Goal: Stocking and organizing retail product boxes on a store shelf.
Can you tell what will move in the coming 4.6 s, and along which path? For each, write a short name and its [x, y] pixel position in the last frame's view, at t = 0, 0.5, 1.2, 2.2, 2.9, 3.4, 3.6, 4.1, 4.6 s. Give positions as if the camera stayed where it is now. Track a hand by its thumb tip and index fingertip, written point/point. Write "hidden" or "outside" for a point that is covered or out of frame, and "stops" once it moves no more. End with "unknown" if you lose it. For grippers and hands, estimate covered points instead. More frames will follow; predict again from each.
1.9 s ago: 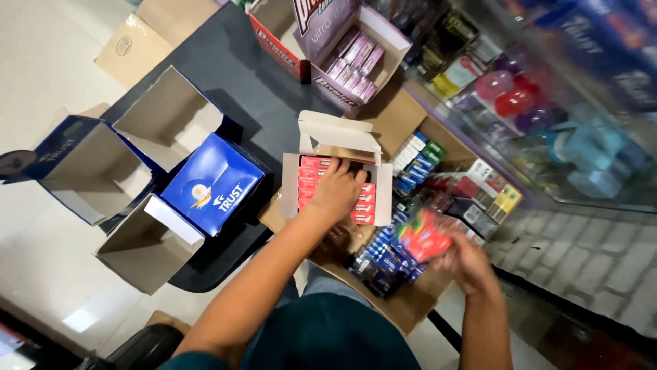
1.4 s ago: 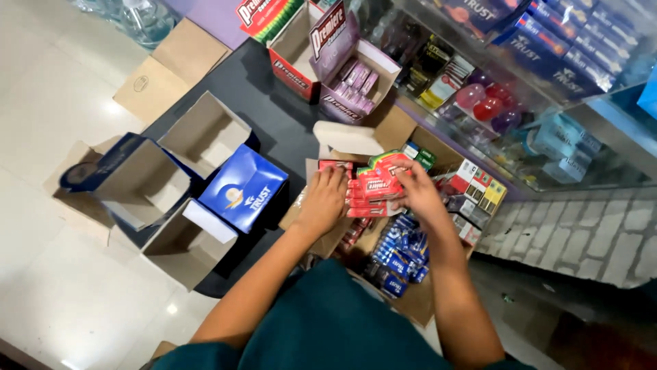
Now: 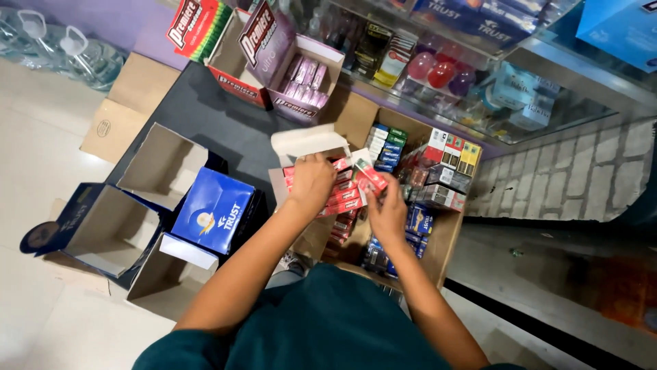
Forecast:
small red watermelon condom pack: [371, 176] [365, 184] [395, 160] [376, 153] [376, 164] [383, 163] [386, 164] [383, 175] [371, 173]
left hand: [322, 173]/[320, 168] [330, 172]/[327, 170] [342, 179]/[340, 177] [379, 193]/[360, 179] [364, 191]/[354, 185] [372, 196]/[354, 186] [378, 194]/[352, 187] [377, 190]/[353, 182] [364, 191]/[346, 185]
right hand: [369, 190]/[380, 174] [379, 200]/[374, 183] [388, 167]/[401, 156] [376, 160]/[370, 154] [371, 170]/[382, 160] [376, 168]/[382, 156] [380, 171]/[392, 157] [376, 181]/[389, 171] [365, 179]/[379, 168]

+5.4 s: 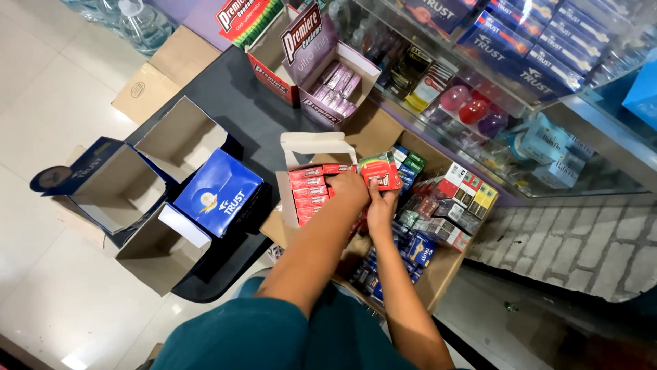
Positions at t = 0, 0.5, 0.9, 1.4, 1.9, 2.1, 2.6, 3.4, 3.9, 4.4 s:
red Premiere carton with white flaps: [320, 187] [314, 186] [314, 183] [317, 183] [322, 194] [320, 195] [321, 200] stops
small red watermelon condom pack: [380, 173] [374, 171] [371, 173] [370, 174] [359, 171] [347, 167] [344, 181] [350, 179] [362, 180] [352, 186]
left hand: [365, 187]/[349, 177] [359, 186]/[341, 174] [353, 200]/[345, 184] [349, 200]/[346, 188] [360, 208]/[353, 188] [360, 208]/[354, 188] [363, 219]/[362, 181] [356, 205]/[350, 196] [369, 219]/[347, 192] [330, 214]/[330, 195]
right hand: [375, 179]/[385, 173] [370, 176]/[380, 168] [367, 178]/[379, 172] [365, 177]/[384, 173] [354, 181]/[359, 171] [346, 179]/[353, 172] [356, 188]/[361, 175] [361, 186]/[368, 174] [377, 190]/[381, 176] [369, 193]/[373, 183]

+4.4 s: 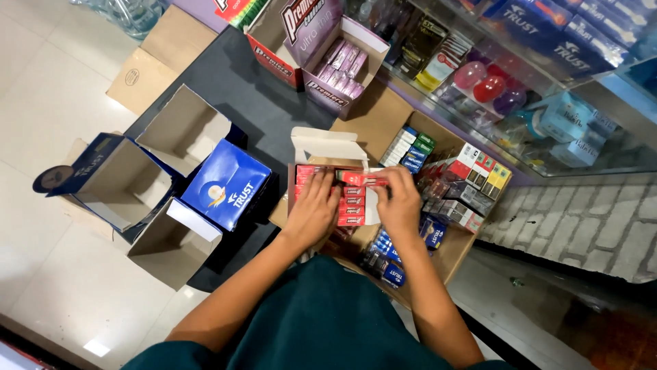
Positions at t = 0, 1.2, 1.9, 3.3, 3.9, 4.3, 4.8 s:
red Premiere carton with white flaps: [330, 191] [324, 191] [334, 193] [339, 192] [344, 197] stops
small red watermelon condom pack: hidden hidden hidden hidden [401, 241] [362, 187] [356, 183]
left hand: [335, 206]/[334, 187] [336, 193]/[330, 170] [352, 187]/[326, 169] [374, 194]/[353, 173] [361, 202]/[356, 187] [357, 214]/[349, 190] [351, 220]/[344, 186]
right hand: [375, 185]/[379, 175] [419, 208]/[416, 200] [341, 236]/[342, 225] [356, 221]/[359, 222] [412, 249]/[415, 252] [384, 199]/[388, 184] [370, 193]/[379, 172]

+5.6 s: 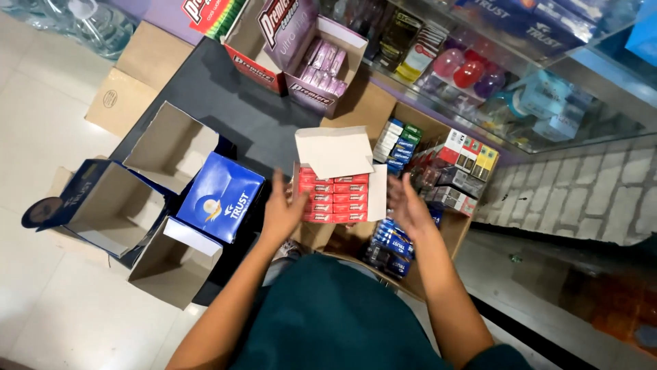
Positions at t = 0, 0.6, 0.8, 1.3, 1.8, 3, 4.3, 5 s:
red Premiere carton with white flaps: [335, 191] [389, 171] [510, 174] outside outside outside hidden hidden
red and green Premiere watermelon display box: [246, 49] [246, 49] [246, 49] [246, 49] [246, 49] [246, 49] [245, 36] [311, 152]
left hand: [307, 192]/[278, 166] [336, 205]/[329, 157] [463, 266]/[452, 151] [595, 94]/[653, 12] [558, 58]/outside [620, 15]/outside [262, 204]/[242, 167] [276, 211]/[243, 176]
right hand: [402, 178]/[393, 174] [448, 248]/[432, 193] [458, 268]/[527, 208] [578, 106]/outside [567, 79]/outside outside [251, 60]/[254, 51] [298, 199]/[294, 181]

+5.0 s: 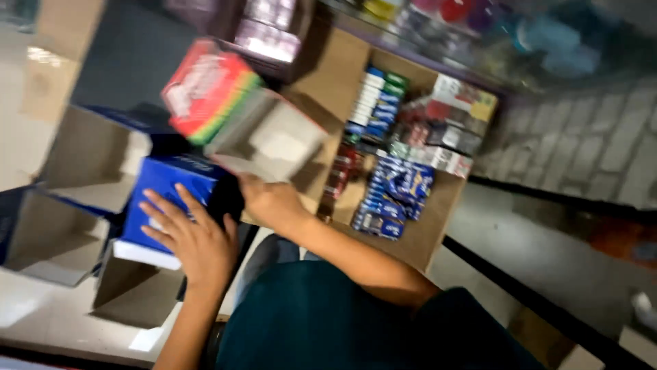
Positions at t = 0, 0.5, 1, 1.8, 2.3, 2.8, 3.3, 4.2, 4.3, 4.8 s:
bunch of red condom packs: hidden hidden hidden [350, 168] [349, 162] [363, 181] [218, 164] [274, 133] [275, 132] [279, 147]
bunch of red and green condom packs: [342, 173] [342, 173] [342, 173] [342, 173] [342, 173] [342, 173] [342, 173] [329, 206] [330, 212] [337, 202]
left hand: [232, 218]/[180, 188] [302, 190]/[287, 155] [292, 181]/[296, 144] [295, 182]/[298, 144] [295, 182]/[299, 142] [325, 198]/[283, 145] [270, 170]/[224, 131] [285, 153]/[255, 113] [285, 150]/[255, 113] [275, 139]/[259, 125]
right hand: [257, 197]/[248, 176] [341, 176]/[344, 164] [339, 189]/[344, 168] [345, 194]/[346, 188] [348, 182]/[347, 177] [375, 181]/[376, 148] [296, 150]/[301, 105] [335, 192]/[327, 198] [335, 192]/[328, 199] [339, 185]/[334, 191]

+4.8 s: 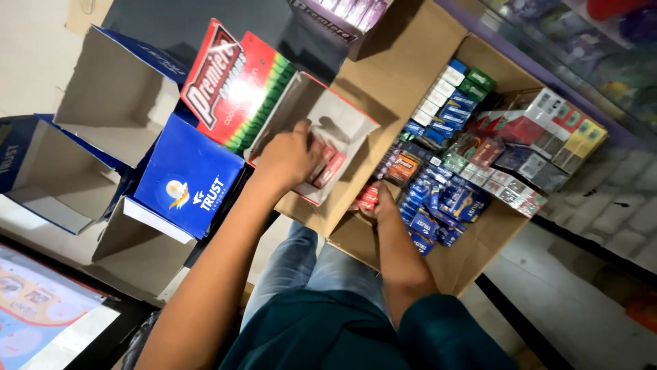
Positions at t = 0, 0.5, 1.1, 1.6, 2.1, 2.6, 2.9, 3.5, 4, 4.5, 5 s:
red and green Premiere watermelon display box: [308, 134] [308, 134] [308, 134] [308, 134] [308, 134] [308, 134] [310, 138] [284, 150] [218, 112] [208, 114] [235, 69]
bunch of red condom packs: [324, 162] [312, 177] [301, 190] [292, 201] [292, 201] [292, 201] [292, 201] hidden hidden hidden hidden
bunch of red and green condom packs: [368, 200] [393, 203] [293, 133] [299, 148] [298, 146] [309, 149] [334, 136] [324, 148] [257, 114] [256, 122] [279, 102]
purple Premiere display box: [344, 15] [344, 15] [344, 15] [344, 15] [344, 15] [344, 15] [344, 15] [344, 15] [344, 15] [313, 22] [377, 149]
left hand: [320, 143]/[305, 120] [316, 121]/[303, 120] [292, 114]/[305, 117] [279, 111]/[292, 110] [301, 128]/[288, 121] [308, 133]/[308, 127] [310, 119]/[311, 114] [304, 128]/[293, 118] [259, 131]/[244, 112] [286, 158]/[247, 106] [254, 138]/[260, 74]
right hand: [374, 182]/[367, 186] [404, 204]/[406, 165] [291, 154]/[286, 114] [306, 181]/[307, 155] [309, 161]/[323, 159] [309, 168]/[319, 155] [343, 165]/[367, 144] [316, 182]/[308, 174] [272, 167]/[280, 161] [326, 102]/[333, 90] [337, 220]/[329, 210]

